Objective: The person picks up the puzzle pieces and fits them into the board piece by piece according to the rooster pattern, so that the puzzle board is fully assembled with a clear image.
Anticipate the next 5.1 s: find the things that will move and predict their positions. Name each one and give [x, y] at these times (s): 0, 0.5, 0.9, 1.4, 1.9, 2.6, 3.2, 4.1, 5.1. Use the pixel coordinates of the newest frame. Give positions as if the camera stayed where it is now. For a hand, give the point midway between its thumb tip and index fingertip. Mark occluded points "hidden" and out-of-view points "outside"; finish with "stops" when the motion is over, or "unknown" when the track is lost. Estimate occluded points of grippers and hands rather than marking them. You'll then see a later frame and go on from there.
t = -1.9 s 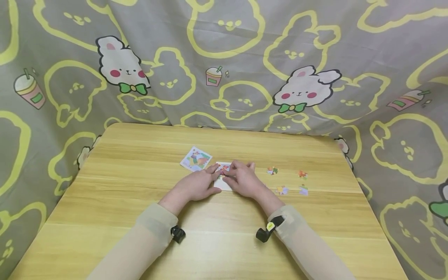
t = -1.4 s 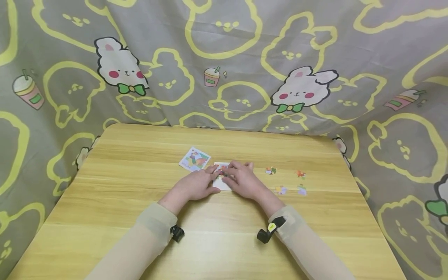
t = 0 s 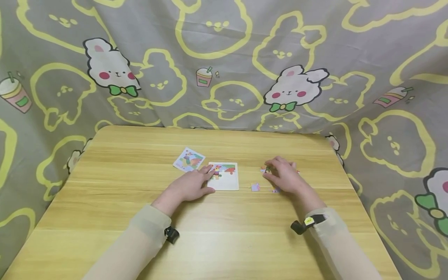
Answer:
green multicolored puzzle piece: [265, 170] [263, 171] [263, 172] [263, 172] [262, 172] [254, 171] [239, 174] [223, 174] [222, 174]
right hand: [265, 170] [266, 171] [265, 171] [266, 173] [262, 174] [253, 174] [239, 175] [224, 176] [222, 175]

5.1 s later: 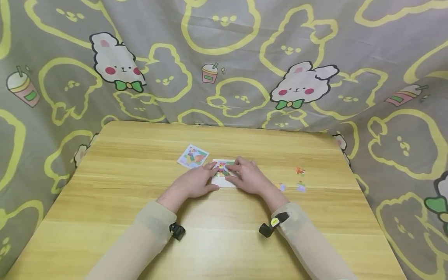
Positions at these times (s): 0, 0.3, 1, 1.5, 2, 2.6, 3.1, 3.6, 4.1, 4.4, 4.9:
right hand: [226, 173] [225, 173] [225, 173] [225, 174] [226, 173] [249, 172] [271, 168] [291, 168] [302, 172] stops

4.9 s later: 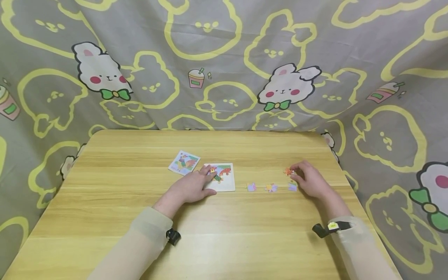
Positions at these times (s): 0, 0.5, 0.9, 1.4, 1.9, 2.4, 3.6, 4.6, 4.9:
orange-red puzzle piece: [289, 172] [288, 172] [287, 171] [267, 167] [247, 168] [235, 173] [227, 176] stops
right hand: [293, 173] [293, 173] [291, 172] [271, 169] [250, 171] [238, 175] [227, 177] stops

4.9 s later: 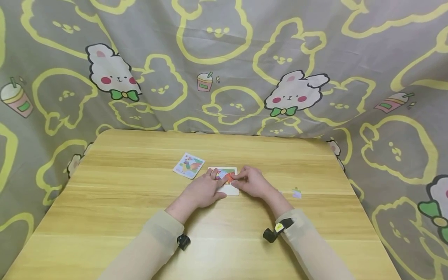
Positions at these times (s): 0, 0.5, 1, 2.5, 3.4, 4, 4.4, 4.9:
left hand: [228, 186] [227, 186] [213, 187] stops
right hand: [232, 182] [232, 182] [232, 182] [257, 192] [264, 194] [264, 194] [257, 192] [257, 192]

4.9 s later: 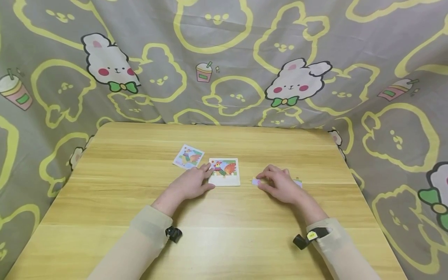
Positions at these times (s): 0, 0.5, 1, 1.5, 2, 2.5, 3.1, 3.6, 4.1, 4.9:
lavender corner puzzle piece: [256, 182] [256, 182] [256, 181] [255, 180] [255, 181] [254, 180] [243, 175] [227, 176] [216, 179] [214, 178]
right hand: [258, 183] [257, 183] [257, 182] [256, 182] [254, 181] [254, 181] [243, 177] [225, 177] [215, 179] [214, 178]

